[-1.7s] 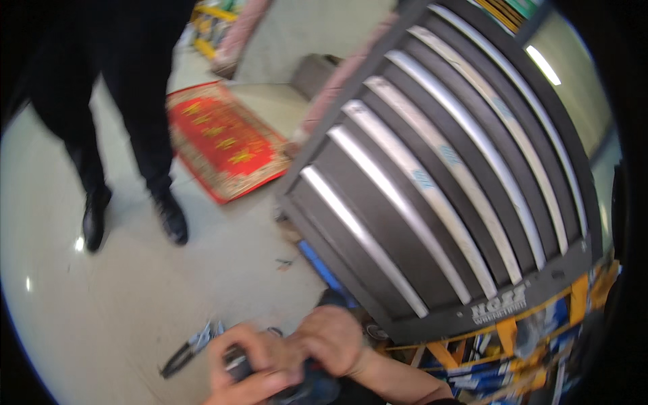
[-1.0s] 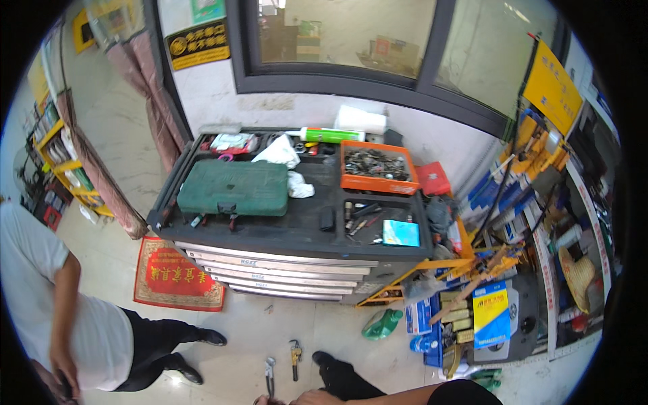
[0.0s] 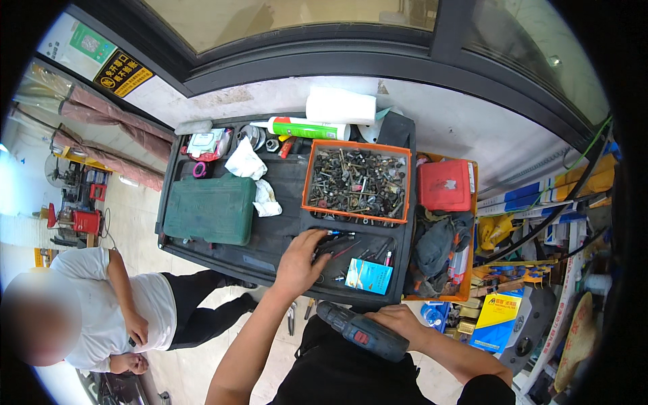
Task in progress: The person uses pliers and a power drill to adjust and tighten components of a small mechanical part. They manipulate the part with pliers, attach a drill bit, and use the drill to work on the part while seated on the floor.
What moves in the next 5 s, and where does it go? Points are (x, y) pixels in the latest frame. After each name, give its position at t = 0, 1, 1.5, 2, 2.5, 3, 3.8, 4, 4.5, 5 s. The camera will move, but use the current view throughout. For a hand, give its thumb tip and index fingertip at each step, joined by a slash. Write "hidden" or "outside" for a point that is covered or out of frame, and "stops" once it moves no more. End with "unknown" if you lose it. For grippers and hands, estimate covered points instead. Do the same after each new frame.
blue and black cordless drill: (364, 332) (378, 310) (439, 203) (391, 273) (398, 299) (396, 282) (423, 251) (419, 249) (401, 267) (387, 275)
orange box of screws and bolts: (357, 182) (358, 183) (350, 194) (308, 262) stops
small metal drill bit: hidden hidden hidden hidden hidden (371, 203) (352, 200) (336, 212) (305, 246) (297, 250)
left hand: (326, 255)/(324, 233) (310, 195)/(305, 195) (300, 215)/(300, 205) (256, 274)/(254, 267) (375, 213)/(374, 205) (371, 209)/(366, 199) (347, 206)/(353, 200) (328, 221)/(336, 213) (291, 245)/(304, 240) (284, 248)/(298, 244)
right hand: (376, 342)/(365, 317) (378, 325)/(370, 301) (425, 231)/(420, 210) (389, 300)/(383, 286) (395, 317)/(383, 289) (396, 299)/(386, 273) (406, 283)/(397, 265) (403, 275)/(392, 259) (386, 289)/(380, 277) (374, 291)/(366, 281)

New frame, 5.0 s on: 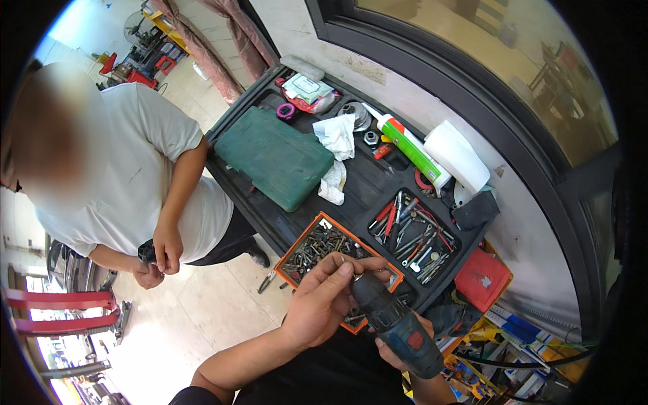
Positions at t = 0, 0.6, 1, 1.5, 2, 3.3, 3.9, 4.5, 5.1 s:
blue and black cordless drill: (400, 329) (361, 341) (355, 345) (353, 340) (353, 341) (360, 333) (351, 348) (346, 356) (347, 362)
small metal drill bit: (354, 272) (348, 278) (343, 282) (337, 287) (327, 293) hidden hidden hidden hidden
left hand: (344, 263)/(359, 267) (327, 257)/(343, 280) (327, 268)/(342, 288) (321, 272)/(354, 288) (360, 302)/(348, 305) (285, 261)/(310, 282) (283, 262)/(314, 303) (302, 280)/(326, 324) (299, 284)/(314, 325)
right hand: (380, 334)/(380, 322) (364, 326)/(373, 312) (369, 328)/(371, 317) (370, 324)/(371, 312) (374, 317)/(376, 316) (338, 341)/(349, 312) (344, 334)/(347, 318) (350, 333)/(351, 324) (351, 333)/(351, 326)

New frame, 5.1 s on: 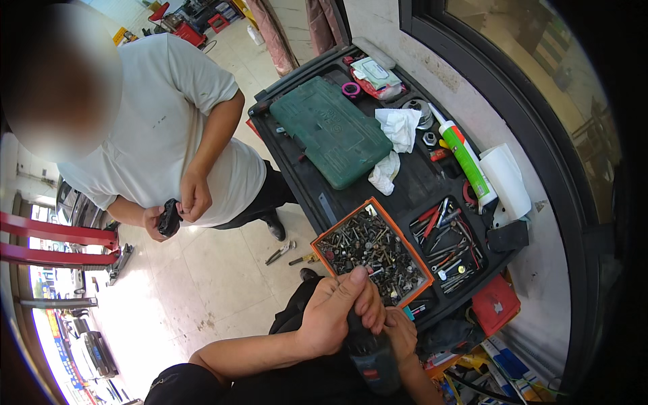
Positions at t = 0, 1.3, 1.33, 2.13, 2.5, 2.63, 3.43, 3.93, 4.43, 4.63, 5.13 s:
blue and black cordless drill: (371, 354) (376, 340) (380, 340) (279, 340) (271, 346) (263, 344) (293, 354) (305, 329) (314, 308) (311, 314) (294, 347)
small metal drill bit: hidden (356, 262) (362, 261) (290, 255) (298, 260) (292, 260) (325, 271) (314, 253) (291, 235) (285, 240) (277, 271)
black oval plastic mechanical part: (168, 218) (168, 218) (168, 218) (168, 218) (168, 218) (168, 218) (168, 218) (168, 218) (168, 218) (188, 229) (197, 269)
left hand: (353, 264)/(356, 310) (320, 321)/(342, 284) (317, 321)/(341, 284) (233, 296)/(272, 267) (235, 293)/(231, 269) (237, 292)/(232, 279) (264, 292)/(267, 283) (269, 279)/(274, 264) (174, 255)/(207, 244) (181, 241)/(211, 230) (200, 299)/(226, 268)
right hand: (373, 325)/(377, 318) (356, 336)/(367, 324) (357, 336)/(368, 324) (277, 332)/(285, 322) (271, 343)/(287, 334) (271, 345)/(286, 336) (288, 348)/(306, 338) (303, 334)/(312, 328) (303, 318)/(308, 311) (296, 326)/(303, 314) (276, 348)/(286, 335)

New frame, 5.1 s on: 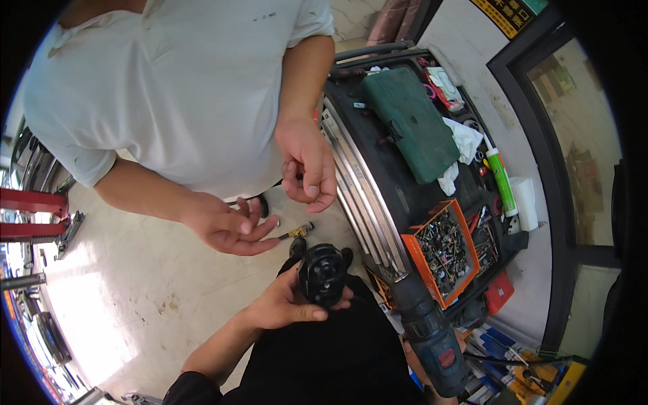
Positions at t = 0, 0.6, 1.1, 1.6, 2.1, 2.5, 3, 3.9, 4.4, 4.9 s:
blue and black cordless drill: (429, 336) (378, 388) (352, 395) (353, 395) (356, 402) (356, 399) (353, 399) (358, 397) (361, 397) (354, 398)
small metal drill bit: (390, 264) (315, 334) (283, 338) (288, 338) (291, 340) (294, 339) (296, 336) (297, 333) stops
black oval plastic mechanical part: (323, 275) (281, 308) (251, 311) (257, 309) (276, 320) (281, 320) (284, 320) (288, 317) stops
left hand: (323, 316)/(337, 266) (274, 272)/(324, 302) (259, 280)/(291, 327) (265, 279)/(295, 323) (291, 292)/(301, 332) (296, 293)/(303, 333) (298, 292)/(307, 332) (299, 289)/(307, 328) stops
right hand: (405, 343)/(414, 328) (378, 388)/(378, 367) (356, 396)/(358, 374) (355, 398)/(357, 375) (374, 401)/(374, 377) outside/(374, 378) outside/(374, 380) outside/(366, 382) outside/(365, 384) outside/(366, 386)

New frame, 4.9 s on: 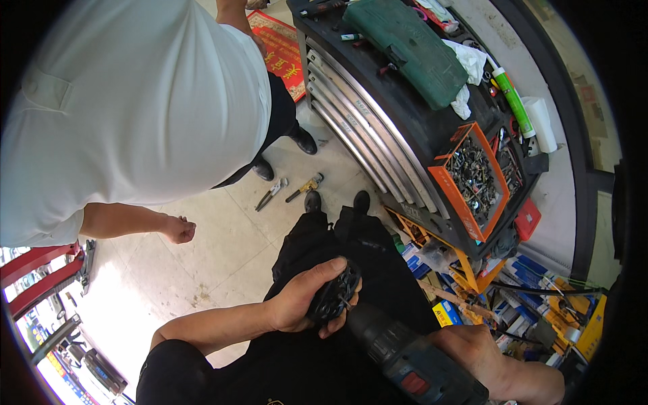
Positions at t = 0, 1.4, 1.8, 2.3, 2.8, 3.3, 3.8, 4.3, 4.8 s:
blue and black cordless drill: (417, 362) (465, 349) (449, 353) (444, 359) (445, 346) (441, 338) (446, 337) (442, 337) (440, 334)
small metal drill bit: (345, 304) (370, 312) (363, 321) (365, 315) (364, 312) (359, 312) (364, 314) (364, 310) (364, 308)
black oval plastic mechanical part: (334, 293) (343, 299) (344, 305) (355, 305) (355, 304) (349, 304) (353, 305) (355, 302) (355, 299)
left hand: (336, 255)/(353, 294) (319, 252)/(378, 291) (342, 285)/(373, 291) (355, 278)/(374, 296) (355, 276)/(373, 298) (351, 277)/(370, 300) (353, 274)/(370, 296) (355, 275)/(369, 299) (354, 270)/(367, 301)
right hand: (424, 373)/(428, 346) (452, 358)/(448, 344) (457, 348)/(451, 336) (456, 347)/(451, 333) (450, 348)/(446, 331) (445, 345)/(440, 330) (447, 345)/(440, 329) (447, 340)/(443, 326) (445, 335)/(440, 321)

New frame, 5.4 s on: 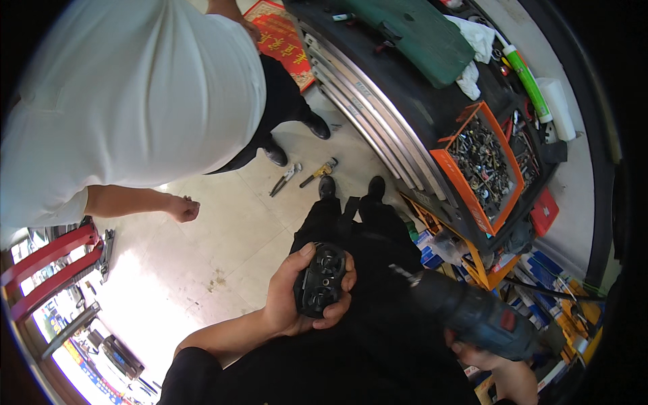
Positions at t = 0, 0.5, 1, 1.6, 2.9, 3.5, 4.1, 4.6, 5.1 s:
blue and black cordless drill: (481, 316) (458, 344) (451, 355) (438, 359) (432, 351) (433, 348) (450, 341) (455, 347) (509, 290)
small metal drill bit: (402, 272) (371, 312) (369, 316) (368, 312) (366, 307) (363, 305) (368, 302) (375, 307) (442, 242)
black oval plastic mechanical part: (322, 280) (335, 297) (353, 303) (359, 301) (357, 296) (358, 292) (359, 290) (355, 275) (358, 298)
left hand: (309, 242)/(349, 273) (317, 252)/(368, 291) (359, 286)/(380, 296) (369, 279)/(379, 294) (372, 272)/(378, 290) (368, 269)/(378, 287) (359, 262)/(384, 277) (340, 263)/(360, 269) (335, 251)/(396, 287)
right hand: (449, 355)/(446, 336) (442, 372)/(451, 345) (445, 367)/(443, 344) (452, 343)/(450, 330) (445, 342)/(444, 325) (443, 343)/(438, 321) (452, 337)/(455, 320) (457, 352)/(467, 334) (483, 321)/(489, 295)

